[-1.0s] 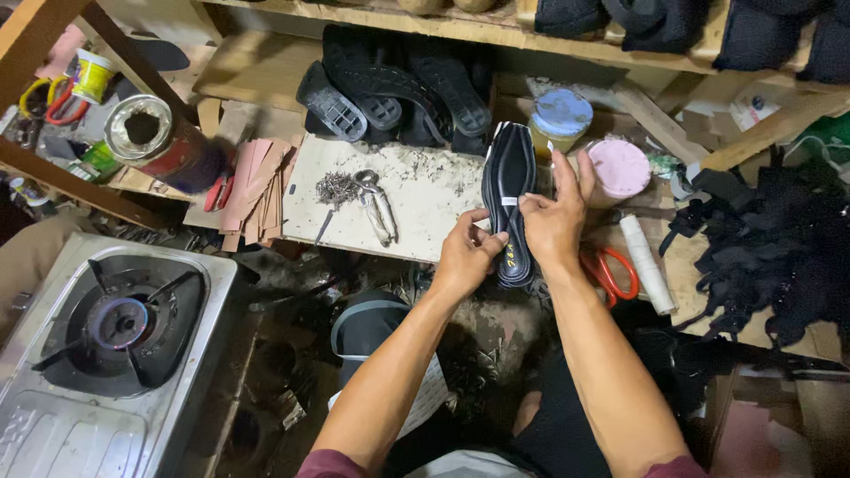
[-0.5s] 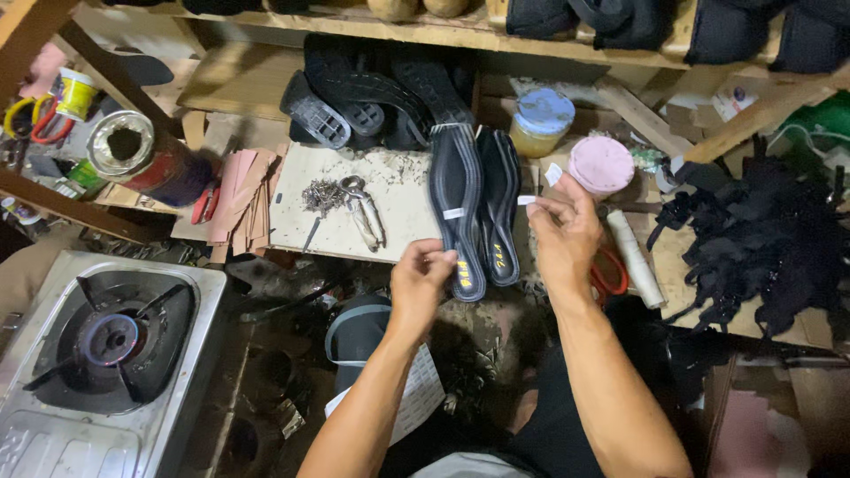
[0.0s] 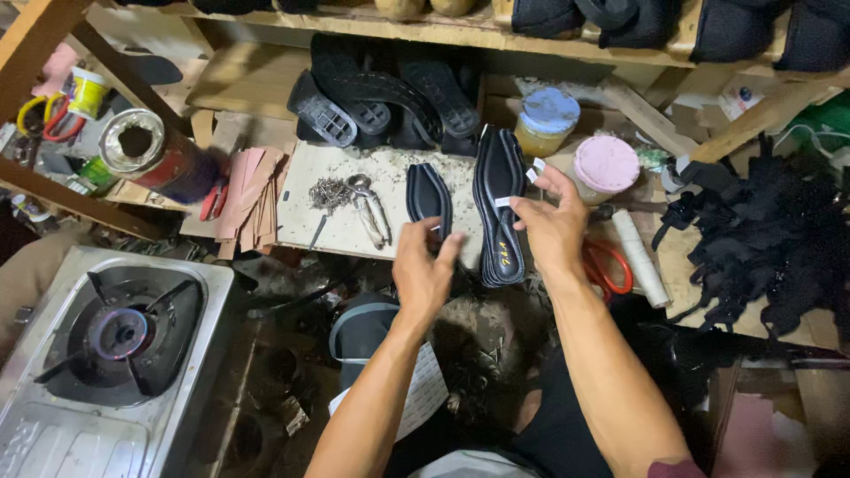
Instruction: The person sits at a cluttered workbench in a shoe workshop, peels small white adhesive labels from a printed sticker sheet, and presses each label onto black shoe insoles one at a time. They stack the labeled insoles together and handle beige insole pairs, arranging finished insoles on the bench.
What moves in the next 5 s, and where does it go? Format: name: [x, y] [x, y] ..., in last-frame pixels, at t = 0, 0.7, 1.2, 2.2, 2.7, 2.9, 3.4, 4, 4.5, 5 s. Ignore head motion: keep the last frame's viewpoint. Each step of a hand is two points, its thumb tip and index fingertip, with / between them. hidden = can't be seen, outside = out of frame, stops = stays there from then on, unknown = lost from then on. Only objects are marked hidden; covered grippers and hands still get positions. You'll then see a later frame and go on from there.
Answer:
black insole with gold logo: [501, 202] [500, 196] [496, 210] [427, 217] [427, 217] [427, 217] [427, 217] [427, 217] hidden hidden
black insole with gold logo: hidden hidden hidden [476, 208] [484, 247] [487, 251] [494, 256] [490, 273] [431, 233] [430, 219]
black insole with gold logo: hidden hidden hidden [506, 176] [506, 176] [506, 176] [506, 176] [506, 176] [506, 176] [501, 208]
small white label: [447, 217] [432, 226] [432, 226] hidden hidden hidden hidden hidden hidden hidden
small white label: [503, 202] [499, 205] [488, 226] [428, 226] [428, 226] [428, 226] [428, 226] [428, 226] hidden hidden
small white label: [533, 174] hidden hidden hidden [490, 267] [490, 268] [496, 273] [491, 287] [433, 243] [430, 223]
small white label: [539, 165] [517, 169] [546, 157] [522, 199] [511, 219] [512, 219] [525, 222] [525, 238] [524, 231] [510, 250]
left hand: [460, 234]/[436, 221] [496, 208]/[485, 197] [486, 226]/[481, 233] [459, 245]/[458, 225] [475, 285]/[477, 263] [478, 291]/[481, 266] [483, 301]/[486, 273] [475, 311]/[481, 287] [426, 264]/[426, 242] [434, 249]/[418, 225]
right hand: [512, 194]/[545, 157] [503, 203]/[520, 163] [500, 223]/[552, 170] [481, 273]/[491, 232] [503, 270]/[517, 226] [503, 271]/[519, 225] [496, 276]/[532, 226] [523, 253]/[530, 232] [520, 259]/[530, 238] [493, 260]/[508, 232]

